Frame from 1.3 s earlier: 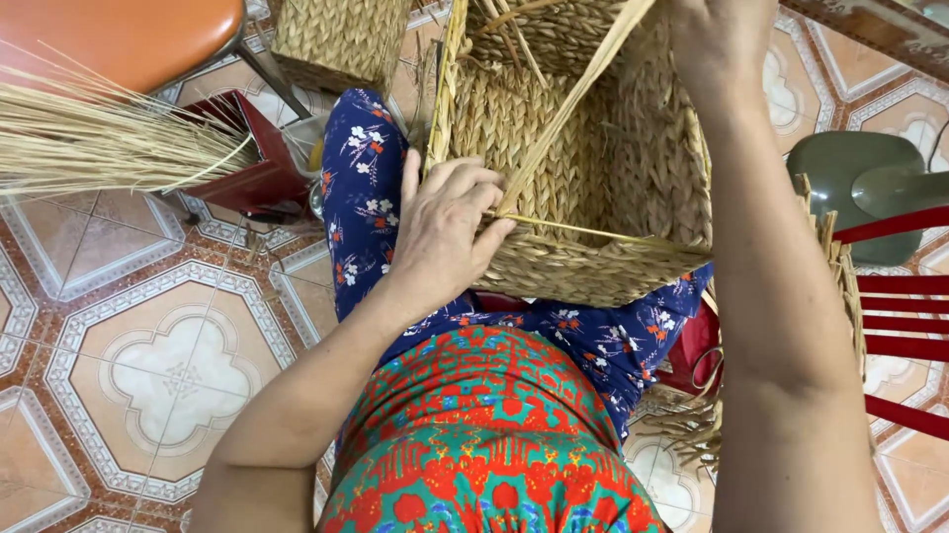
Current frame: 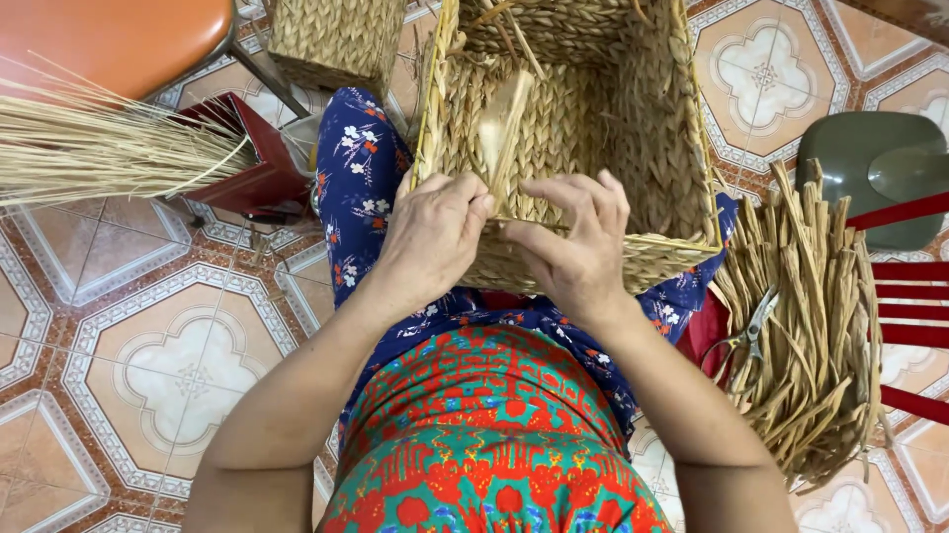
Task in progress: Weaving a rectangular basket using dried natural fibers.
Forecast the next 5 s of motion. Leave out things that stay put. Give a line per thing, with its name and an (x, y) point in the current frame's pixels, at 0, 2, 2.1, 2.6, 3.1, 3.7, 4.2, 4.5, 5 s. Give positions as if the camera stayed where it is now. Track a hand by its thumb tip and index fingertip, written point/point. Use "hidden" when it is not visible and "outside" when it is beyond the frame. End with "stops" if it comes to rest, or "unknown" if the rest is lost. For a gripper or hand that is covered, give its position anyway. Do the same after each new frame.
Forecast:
flat dried fiber strip: (504, 130) (582, 91) (588, 93) (539, 117) (534, 153) (576, 400) (681, 298) (703, 166) (536, 129)
left hand: (488, 200)/(478, 207) (510, 223)/(495, 201) (508, 227)/(495, 208) (501, 231)/(494, 194) (510, 210)/(498, 208) (508, 205)/(492, 205) (499, 218)/(503, 211) (507, 222)/(522, 218) (532, 212)/(513, 205)
right hand: (512, 246)/(510, 232) outside outside/(620, 16) (549, 55)/(534, 86) (542, 162)/(552, 156) (579, 330)/(577, 311) (645, 284)/(618, 273) (677, 169)/(642, 161) (552, 271)/(560, 228)

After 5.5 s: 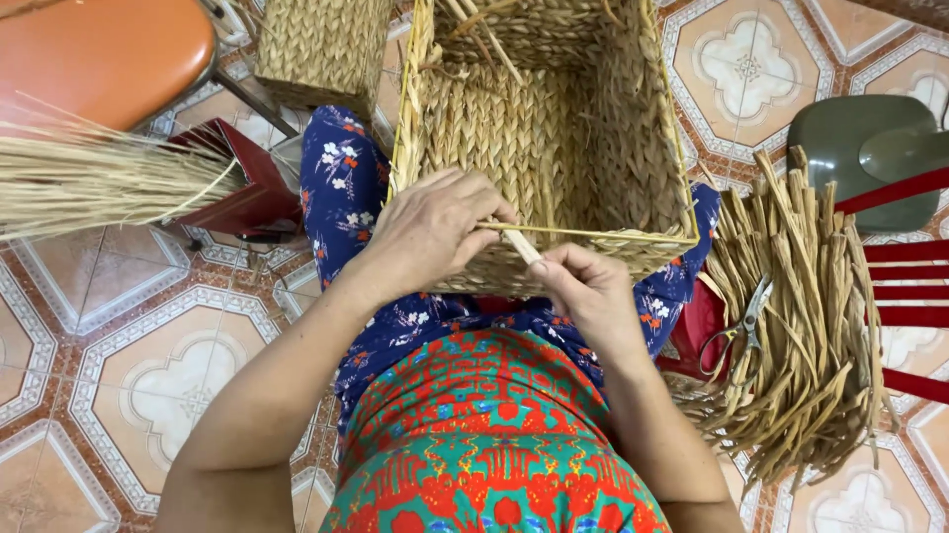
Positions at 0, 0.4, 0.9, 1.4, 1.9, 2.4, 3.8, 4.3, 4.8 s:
flat dried fiber strip: (523, 247) (651, 291) (554, 217) (545, 254) (665, 152) (542, 239) (549, 239) (657, 233) (569, 236)
left hand: (496, 243)/(502, 218) (517, 242)/(513, 224) (531, 211)/(513, 204) (512, 242)/(515, 221) (533, 240)/(549, 228) (537, 232)/(523, 232) (538, 236)/(528, 234) (541, 234)/(549, 215) (568, 235)/(560, 229)
right hand: (540, 265)/(535, 271) (711, 330)/(682, 309) (537, 270)/(551, 222) (583, 278)/(572, 293) (730, 188)/(701, 149) (545, 263)/(541, 241) (549, 267)/(550, 247) (707, 250)/(688, 260) (639, 246)/(618, 237)

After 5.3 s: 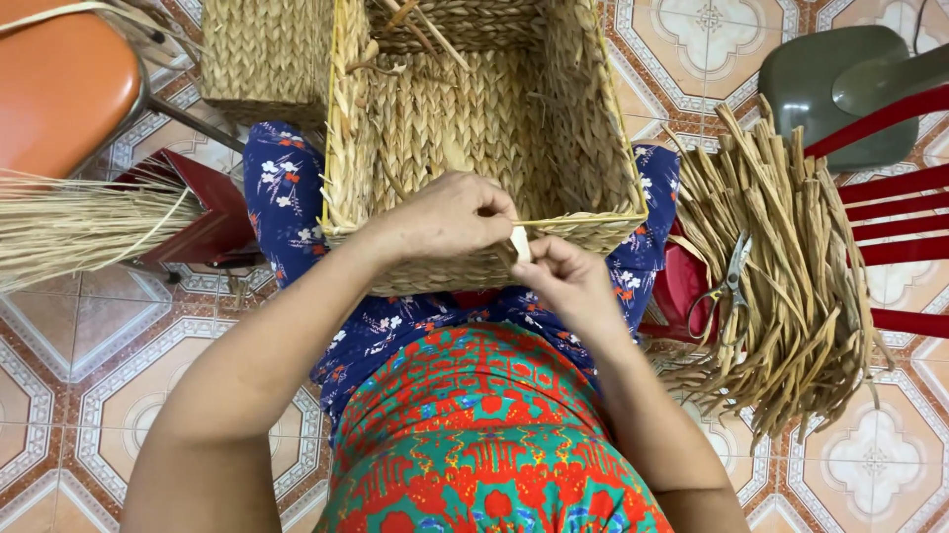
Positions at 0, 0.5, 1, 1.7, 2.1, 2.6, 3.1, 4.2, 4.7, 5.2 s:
flat dried fiber strip: (520, 244) (605, 213) (524, 221) (526, 245) (528, 252) (562, 173) (526, 215) (579, 155) (575, 151) (573, 177)
left hand: (507, 231)/(505, 228) (499, 234)/(508, 209) (526, 221)/(518, 214) (513, 234)/(510, 232) (509, 227)/(503, 223) (519, 230)/(526, 203) (522, 220)/(516, 210) (545, 210)/(532, 211) (546, 230)/(528, 207) (550, 247)/(533, 219)
right hand: (523, 266)/(522, 264) (645, 218)/(618, 222) (573, 245)/(557, 229) (530, 264)/(537, 259) (538, 280)/(541, 258) (583, 144)/(593, 135) (600, 167)/(598, 168) (659, 173)/(668, 114) (594, 132)/(572, 95) (569, 160)/(555, 158)

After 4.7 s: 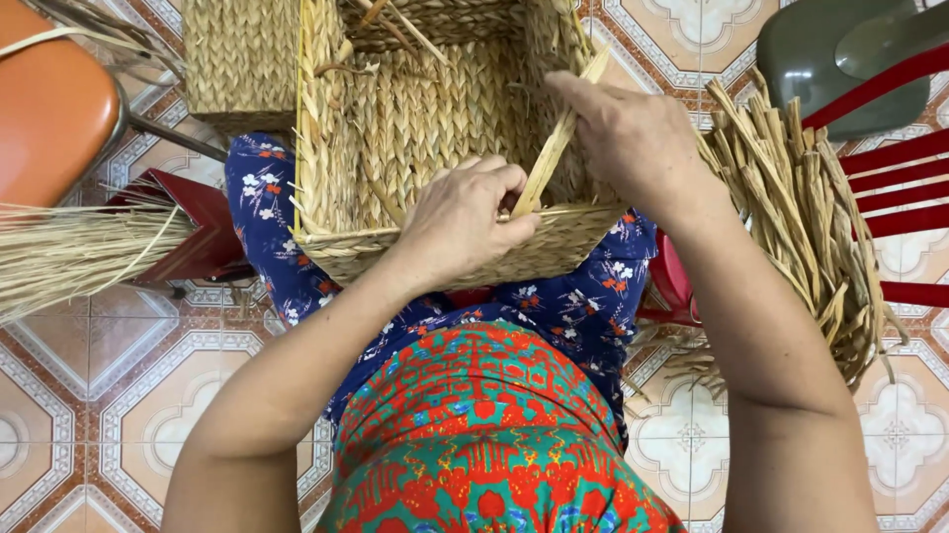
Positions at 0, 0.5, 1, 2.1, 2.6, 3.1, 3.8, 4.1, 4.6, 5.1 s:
flat dried fiber strip: (558, 141) (556, 169) (537, 184) (577, 262) (539, 116) (561, 174) (551, 198) (550, 210) (585, 242) (560, 219)
left hand: (532, 224)/(513, 202) (538, 241)/(520, 213) (523, 234)/(511, 192) (530, 244)/(524, 215) (542, 204)/(520, 216) (557, 229)/(542, 205) (539, 229)/(529, 208) (533, 203)/(514, 213) (533, 206)/(521, 201) (557, 213)/(542, 214)
right hand: (575, 121)/(549, 83) (551, 151)/(536, 150) (534, 170)/(523, 162) (649, 311)/(653, 315) (598, 126)/(556, 101) (575, 149)/(560, 144) (568, 197)/(553, 185) (578, 235)/(570, 205) (627, 266)/(635, 269) (601, 226)/(610, 228)

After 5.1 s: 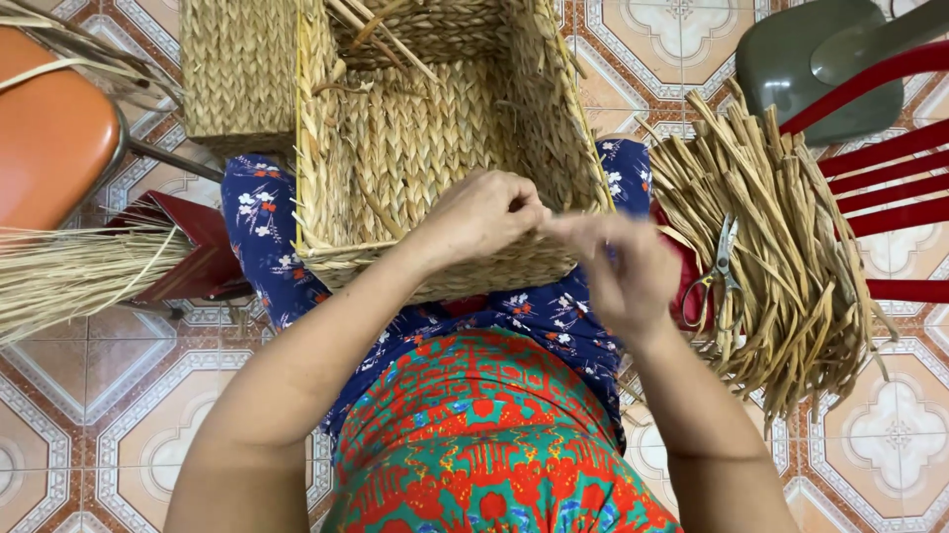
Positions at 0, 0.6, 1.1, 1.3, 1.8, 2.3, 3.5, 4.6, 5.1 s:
flat dried fiber strip: (544, 219) (544, 160) (547, 198) (543, 197) (536, 195) (537, 200) (574, 241) (555, 201) (550, 210)
left hand: (542, 213)/(528, 216) (543, 226)/(522, 213) (542, 245)/(526, 218) (538, 240)/(520, 213) (535, 223)/(517, 216) (533, 244)/(520, 214) (539, 244)/(535, 221) (560, 240)/(550, 208) (550, 240)/(531, 203)
right hand: (582, 224)/(590, 225) (559, 157)/(538, 137) (559, 181)/(548, 177) (554, 178)/(547, 173) (548, 183)/(543, 176) (546, 186)/(545, 178) (620, 254)/(629, 251) (571, 189)/(563, 174) (564, 203)/(559, 196)

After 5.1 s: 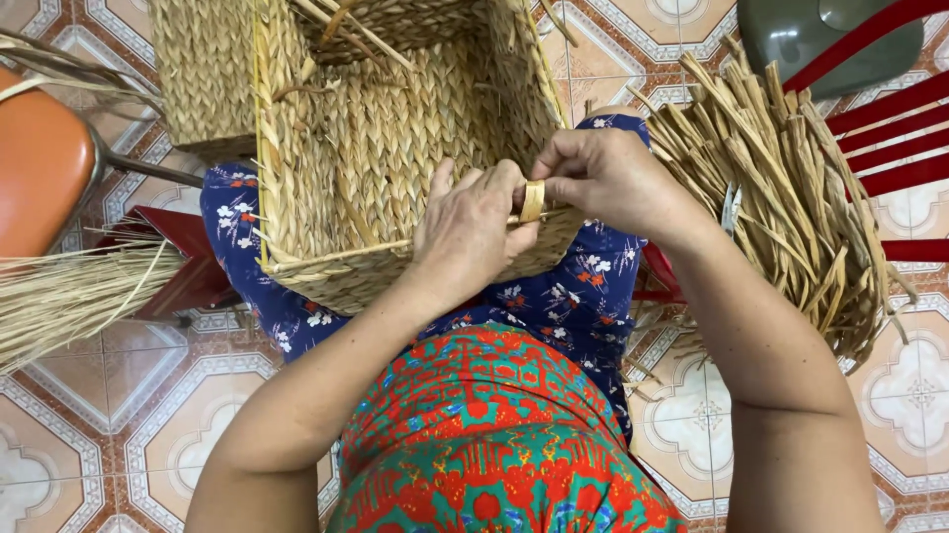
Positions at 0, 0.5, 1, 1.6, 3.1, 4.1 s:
flat dried fiber strip: (532, 198) (533, 196) (539, 217) (527, 175) (538, 176) (538, 167)
left hand: (534, 230)/(512, 193) (529, 199)/(516, 200) (529, 199)/(505, 193) (536, 207)/(518, 207) (520, 185)/(517, 161) (517, 190)/(516, 172)
right hand: (546, 190)/(541, 183) (563, 205)/(550, 185) (561, 235)/(568, 229) (566, 170)/(560, 160) (534, 196)/(553, 193) (537, 189)/(551, 194)

